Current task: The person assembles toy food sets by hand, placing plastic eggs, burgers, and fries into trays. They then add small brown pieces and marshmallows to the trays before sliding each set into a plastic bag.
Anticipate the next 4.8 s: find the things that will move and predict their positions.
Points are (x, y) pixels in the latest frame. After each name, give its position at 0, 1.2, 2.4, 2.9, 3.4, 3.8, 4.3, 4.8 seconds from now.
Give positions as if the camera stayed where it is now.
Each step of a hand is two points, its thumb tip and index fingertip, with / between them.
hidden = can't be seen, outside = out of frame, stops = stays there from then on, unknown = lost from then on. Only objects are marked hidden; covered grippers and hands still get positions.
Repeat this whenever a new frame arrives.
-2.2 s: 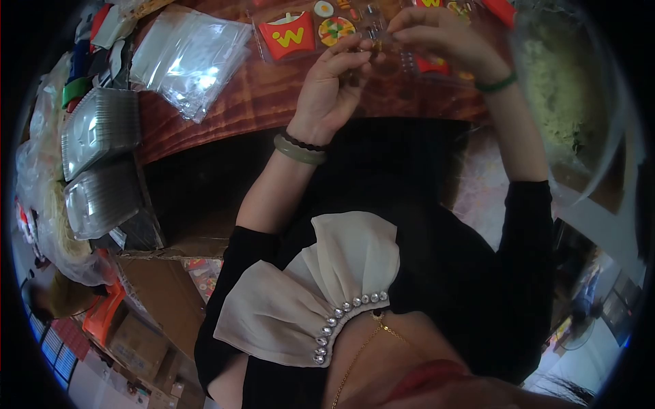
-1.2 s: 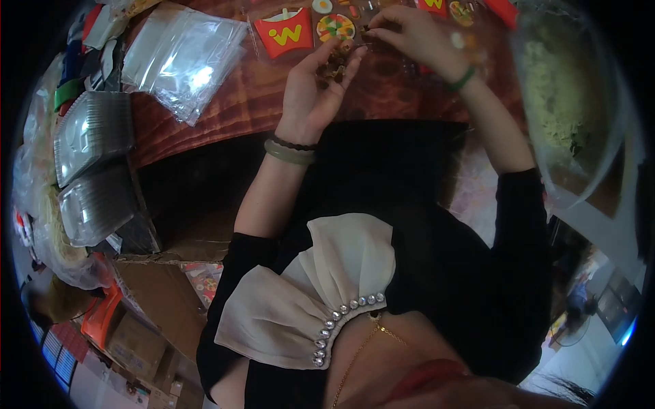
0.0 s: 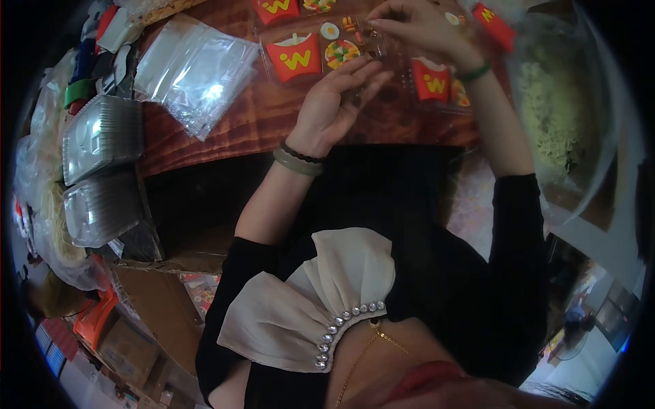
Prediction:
handful of small brown pieces: (353, 95) (375, 63) (438, 113) (439, 109) (448, 99) (446, 86) (432, 66) hidden
left hand: (359, 72)/(366, 56) (363, 38)/(387, 36) (445, 89)/(455, 92) (443, 87)/(456, 87) (459, 86)/(463, 65) (459, 74)/(460, 55) (445, 53)/(447, 35) outside
right hand: (372, 31)/(366, 25) (393, 49)/(385, 42) (479, 101)/(480, 94) (484, 105)/(483, 97) (469, 103)/(466, 95) (489, 55)/(488, 51) (477, 50)/(478, 44) (484, 48)/(484, 42)

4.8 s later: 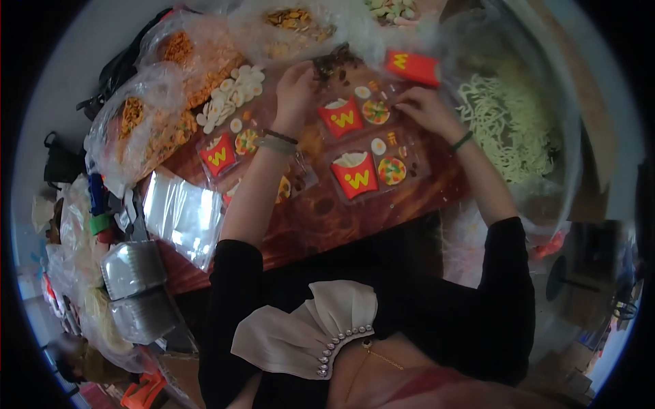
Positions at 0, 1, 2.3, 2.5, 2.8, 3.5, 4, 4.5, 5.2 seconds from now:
pink toy ice cream cone: hidden (395, 21) (402, 69) (403, 81) (413, 142) hidden hidden (408, 148) (408, 148)
pink toy ice cream cone: hidden hidden hidden hidden (335, 77) (267, 99) (262, 115) stops
white toy ice cream cone: hidden hidden hidden hidden hidden (252, 138) (292, 155) stops
left hand: (310, 75)/(309, 64) (375, 21)/(368, 16) unknown
right hand: (402, 106)/(401, 99) (394, 19)/(403, 25) unknown

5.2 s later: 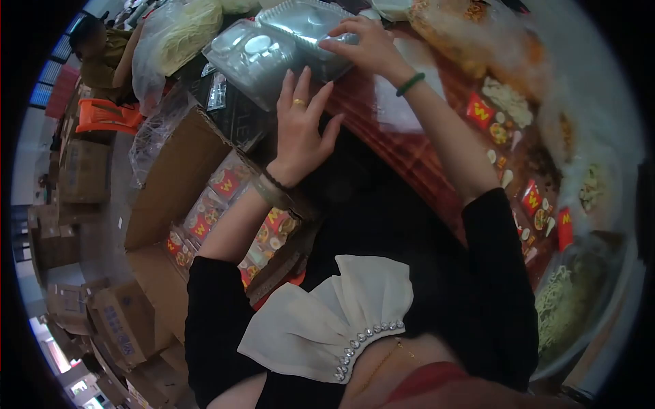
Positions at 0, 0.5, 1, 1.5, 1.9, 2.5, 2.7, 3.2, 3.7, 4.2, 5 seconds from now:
clear tray of toy food: (494, 125) (494, 125) (494, 125) (494, 125) (494, 125) (478, 162) (477, 162) (472, 164) stops
clear plastic lid: hidden hidden (298, 34) (350, 21) (496, 122) (481, 161) (479, 161) (474, 163) stops
left hand: (337, 117)/(331, 85) (320, 83)/(312, 56) (322, 73)/(311, 44) (334, 29)/(272, 3) (460, 102)/(461, 97) (414, 123)/(412, 109) (412, 114)/(413, 107) (412, 115)/(411, 108) (423, 118)/(418, 109) (409, 101)/(408, 96) (440, 142)/(437, 110)
right hand: (325, 46)/(334, 33) (307, 41)/(324, 36) (313, 41)/(320, 39) (423, 12)/(423, 5) (511, 165)/(523, 113) (467, 183)/(485, 142) (466, 180)/(484, 141) (462, 184)/(476, 143) stops

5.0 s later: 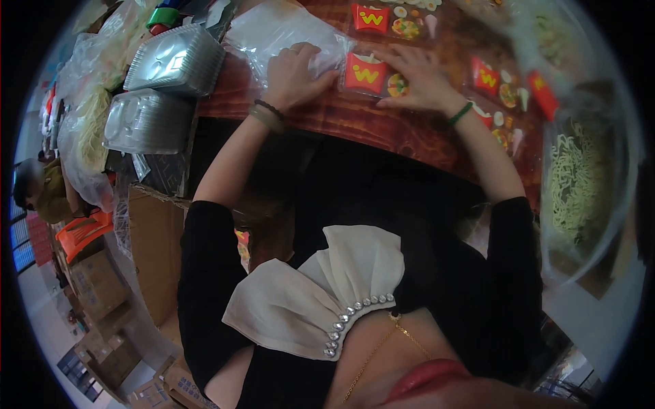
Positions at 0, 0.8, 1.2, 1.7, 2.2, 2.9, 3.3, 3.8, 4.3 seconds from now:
clear tray of toy food: (387, 78) (387, 80) (403, 91) (377, 84) (379, 83) (357, 78) (359, 82) (344, 77) (360, 160)
clear plastic lid: (387, 76) (387, 78) (403, 89) (377, 83) (379, 82) (358, 78) (359, 82) (344, 77) (361, 158)
clear plastic bag: (289, 43) (290, 44) (291, 45) (292, 45) (295, 48) (295, 52) (305, 56) (317, 60) (361, 141)
white toy ice cream cone: hidden hidden hidden hidden hidden hidden (391, 110) (380, 99) (394, 117)
left hand: (337, 76)/(316, 47) (315, 68)/(307, 61) (316, 60)/(307, 58) (326, 66)/(324, 60) (337, 72)/(342, 62) (343, 80)/(340, 63) (358, 81)/(365, 62) (353, 84)/(365, 66) (354, 61)/(401, 48)
right hand: (384, 102)/(378, 54) (385, 105)/(377, 54) (406, 116)/(388, 64) (386, 105)/(358, 60) (377, 101)/(366, 45) (364, 103)/(367, 48) (409, 119)/(392, 102) (395, 102)/(384, 85) (402, 83)/(401, 52)

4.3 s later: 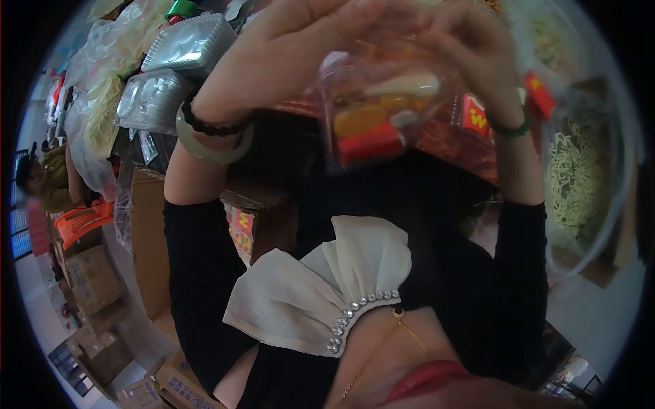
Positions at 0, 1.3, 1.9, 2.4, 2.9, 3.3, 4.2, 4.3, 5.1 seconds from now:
clear tray of toy food: (377, 115) (377, 151) (373, 150) (371, 153) (362, 153) (372, 151) (353, 137) (367, 144) (396, 171)
clear plastic lid: (377, 115) (377, 151) (373, 150) (371, 153) (362, 153) (372, 151) (353, 137) (367, 144) (396, 171)
clear plastic bag: (377, 102) (378, 142) (373, 146) (371, 149) (362, 149) (372, 150) (353, 135) (367, 145) (398, 173)
white toy ice cream cone: (404, 86) (385, 122) (380, 118) (378, 123) (367, 113) (378, 116) (361, 115) (376, 135) hidden
left hand: (377, 21)/(410, 22) (359, 87)/(366, 84) (349, 107)/(352, 97) (350, 127)/(353, 112) (332, 133)/(333, 114) (347, 121)/(351, 112) (338, 141)/(337, 120) (349, 173)/(358, 151) (354, 181)/(368, 155)
right hand: (411, 57)/(410, 32) (361, 82)/(360, 74) (414, 107)/(408, 96) (416, 131)/(413, 129) (420, 114)/(401, 103) (407, 112)/(404, 111) (423, 116)/(415, 112) (427, 124)/(417, 145) (257, 41)/(247, 32)

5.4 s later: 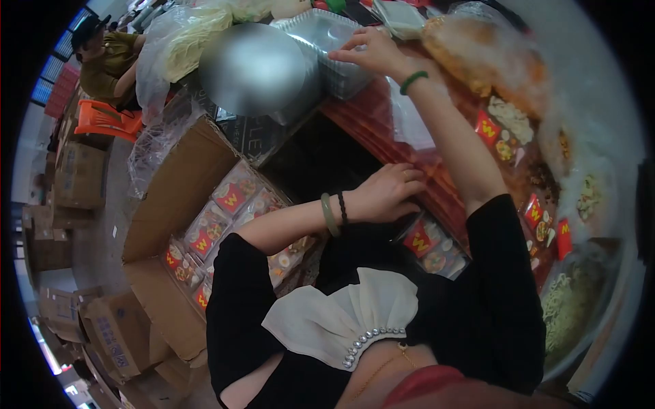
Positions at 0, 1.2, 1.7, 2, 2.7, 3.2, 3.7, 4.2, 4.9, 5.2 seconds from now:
clear tray of toy food: (499, 140) (499, 140) (499, 140) (491, 142) (489, 146) (494, 151) (474, 176) (466, 168) (468, 160) (469, 163)
clear plastic lid: hidden (508, 123) (499, 138) (492, 140) (490, 144) (494, 149) (474, 174) (467, 167) (469, 159) (470, 161)
clear plastic bag: (414, 112) (414, 112) (425, 103) (421, 99) (424, 101) (421, 101) (420, 103) (424, 101) (421, 98) (426, 106)
left hand: (412, 208)/(425, 188) (472, 93)/(477, 92) (457, 138)/(451, 114) (431, 150)/(437, 136) (433, 145)/(434, 134) (440, 134)/(433, 126) (437, 137)/(433, 129) (442, 131)/(445, 125) (440, 123)/(440, 115) (451, 143)/(454, 137)
right hand: (336, 56)/(346, 47) (523, 153)/(529, 107) (500, 160)/(509, 124) (490, 164)/(498, 127) (481, 166)/(494, 132) (486, 169)/(499, 136) (475, 197)/(475, 156) (469, 189)/(469, 150) (472, 182)/(468, 143) (468, 183)/(473, 140)

